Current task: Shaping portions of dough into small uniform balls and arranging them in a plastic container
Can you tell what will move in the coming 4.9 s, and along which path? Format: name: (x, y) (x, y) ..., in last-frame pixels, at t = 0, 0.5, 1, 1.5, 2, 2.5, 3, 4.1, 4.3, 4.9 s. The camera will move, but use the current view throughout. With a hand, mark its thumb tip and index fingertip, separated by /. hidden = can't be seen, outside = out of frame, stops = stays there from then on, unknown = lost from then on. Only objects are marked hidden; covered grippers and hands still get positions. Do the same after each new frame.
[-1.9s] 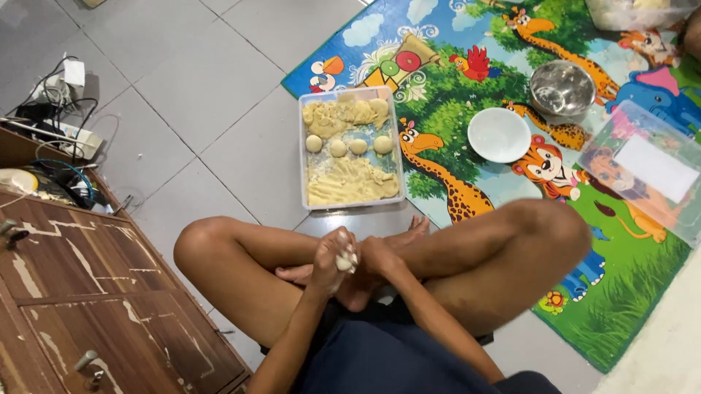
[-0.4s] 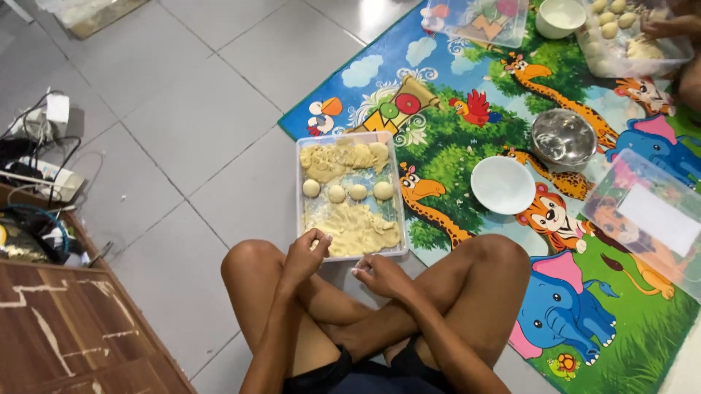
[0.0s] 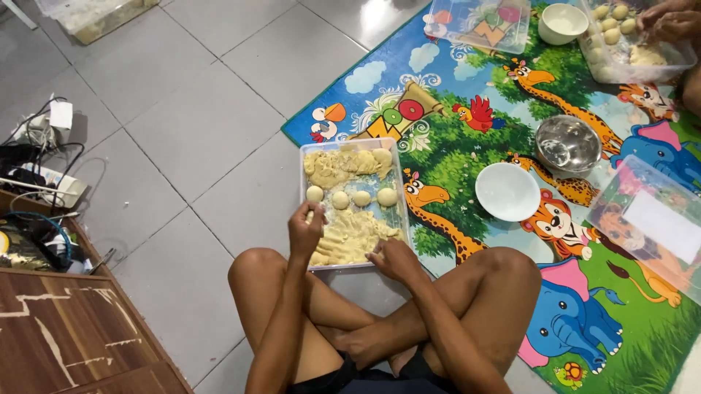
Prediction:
clear plastic container of dough: (353, 204) (355, 213) (363, 219) stops
small portion of dough: (311, 217) (349, 254) (348, 237) (331, 234) (371, 242) (370, 244) (374, 231) (364, 242) (362, 245) (379, 228)
left hand: (320, 209)/(322, 217) (351, 233)/(355, 241) (356, 239)/(351, 232) (331, 230)/(335, 234) (367, 246)/(372, 239) (366, 242)/(375, 253) (361, 228)/(365, 232) (358, 225)/(368, 232) (347, 227)/(383, 232) (374, 241)/(387, 250)
right hand: (369, 256)/(378, 256) (377, 257)/(395, 260) (378, 264)/(403, 275) (387, 258)/(412, 269) (360, 248)/(370, 219) (367, 241)/(367, 244) (381, 220)/(373, 223) (375, 222)/(363, 219) (362, 231)/(357, 228) (373, 223)/(372, 214)

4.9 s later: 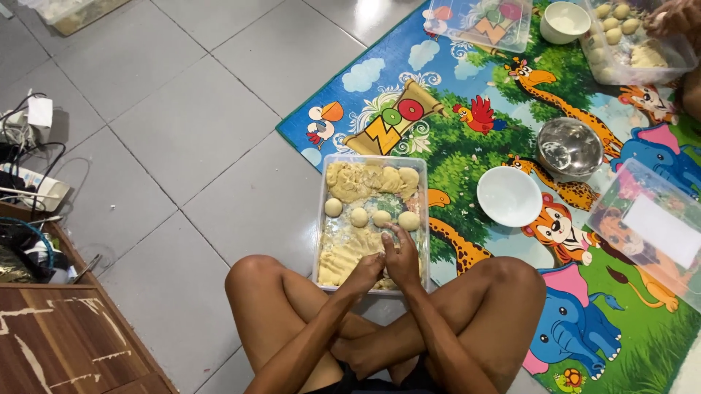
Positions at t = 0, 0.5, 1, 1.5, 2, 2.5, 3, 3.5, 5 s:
small portion of dough: (389, 240) (368, 257) (364, 253) (373, 259) (371, 247) (375, 252) (371, 252) (370, 254) (370, 248)
left hand: (383, 253)/(396, 262) (360, 244)/(371, 250) (360, 234)/(373, 245) (368, 242)/(381, 259) (367, 253)/(369, 249) (372, 261)/(373, 258) (364, 249)/(357, 266) (372, 264)/(368, 276) (360, 248)/(360, 246)
right hand: (383, 236)/(382, 225) (370, 246)/(365, 231) (354, 267)/(367, 244) (363, 259)/(375, 262) (372, 257)/(379, 266) (373, 264)/(383, 273) (369, 267)/(378, 263) (378, 251)/(387, 267) (372, 248)/(377, 238)

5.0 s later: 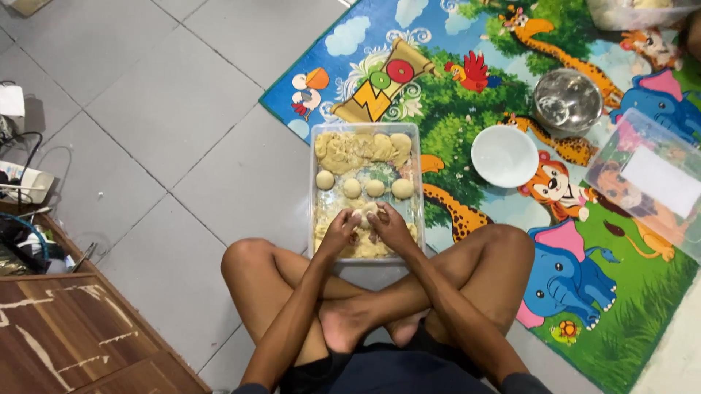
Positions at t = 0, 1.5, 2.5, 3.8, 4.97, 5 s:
small portion of dough: (366, 214) (343, 208) (340, 223) (348, 214) (358, 215) (356, 213)
left hand: (356, 215)/(356, 214) (355, 206)/(338, 197) (355, 213)/(350, 215) (345, 201)/(346, 217) (348, 212)/(358, 213) (347, 210)/(356, 211)
right hand: (369, 214)/(372, 204) (373, 210)/(376, 191) (371, 240)/(377, 212) (348, 235)/(348, 189) (349, 221)/(365, 209) (348, 223)/(362, 207)

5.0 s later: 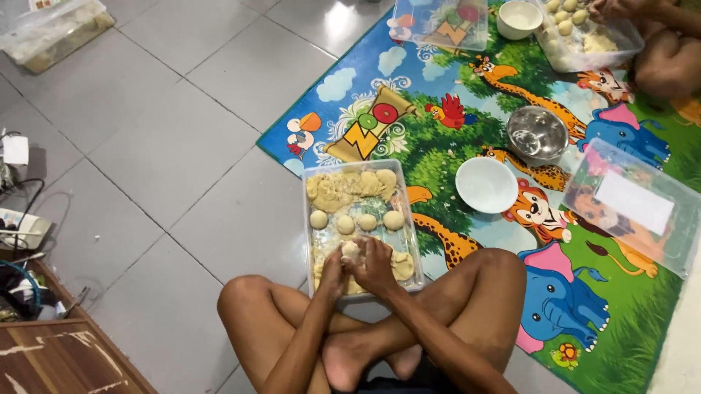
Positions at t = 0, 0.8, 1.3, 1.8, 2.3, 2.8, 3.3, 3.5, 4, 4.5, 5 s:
small portion of dough: (350, 250) (366, 254) (361, 252) (362, 248) (359, 248) (364, 248) (371, 254) (367, 248) (359, 247) (360, 250) (358, 244)
left hand: (341, 247)/(350, 247) (370, 265)/(360, 252) (350, 248)/(358, 265) (352, 246)/(355, 258) (361, 253)/(357, 233) (362, 250)/(363, 244) (373, 261)/(370, 245) (383, 264)/(366, 234) (367, 250)/(365, 240) (365, 245)/(369, 244) (354, 242)/(363, 248)
right hand: (343, 259)/(356, 243) (373, 239)/(367, 251) (358, 265)/(369, 279) (361, 254)/(369, 267) (359, 245)/(366, 274) (370, 240)/(360, 264) (369, 248)/(378, 265) (373, 244)/(369, 247) (373, 236)/(362, 264) (369, 238)/(359, 258) (360, 242)/(354, 244)

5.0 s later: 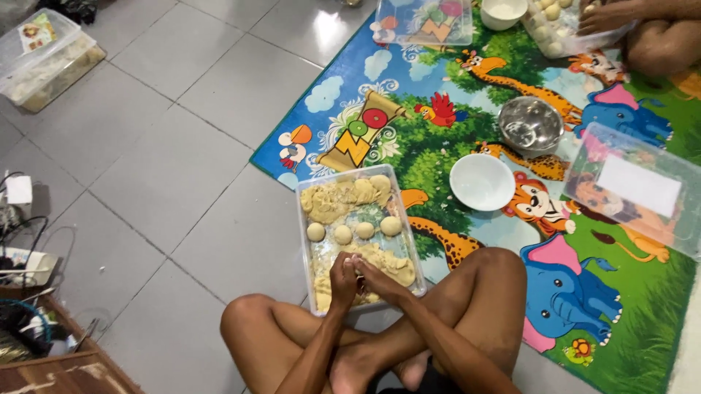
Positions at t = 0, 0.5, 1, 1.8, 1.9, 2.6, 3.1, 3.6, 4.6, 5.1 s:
small portion of dough: (354, 260) (353, 257) (358, 267) (362, 279) (365, 274) (363, 271) (355, 267) (365, 287) (363, 276) (365, 269)
left hand: (349, 259)/(359, 264) (351, 262)/(358, 264) (349, 262)/(355, 278) (359, 275)/(360, 276) (362, 277)/(359, 270) (368, 284)/(362, 286) (357, 272)/(350, 267) (362, 294)/(366, 280) (367, 284)/(362, 266) (374, 277)/(367, 256)
right hand: (355, 258)/(351, 260) (355, 267)/(354, 244) (351, 279)/(352, 250) (368, 266)/(369, 290) (373, 257)/(369, 281) (359, 264)/(365, 286) (362, 254)/(361, 279) (351, 276)/(367, 302) (361, 256)/(362, 285) (372, 255)/(363, 274)

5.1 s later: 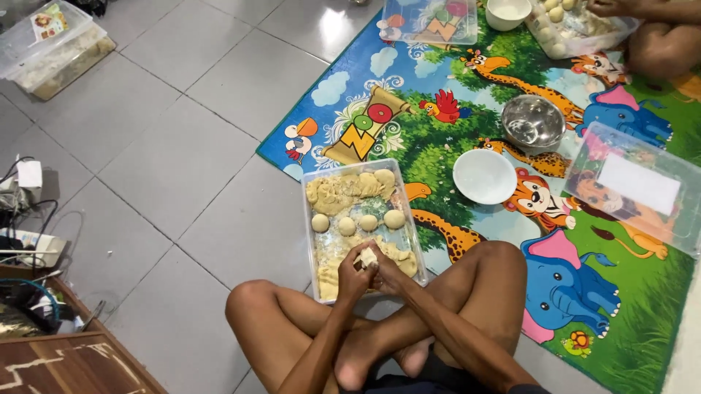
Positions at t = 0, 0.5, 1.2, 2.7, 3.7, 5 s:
small portion of dough: (366, 258) (367, 260) (366, 271) (372, 268) (370, 265) (387, 270)
left hand: (374, 266)/(368, 246) (364, 259)/(362, 252) (375, 273)/(369, 263) (396, 286)/(389, 274) (385, 272)/(377, 265) (397, 274)/(379, 248)
right hand: (373, 245)/(364, 264) (383, 239)/(365, 271) (362, 257)/(357, 269) (368, 251)/(373, 275) (366, 252)/(372, 276) (377, 241)/(380, 258)

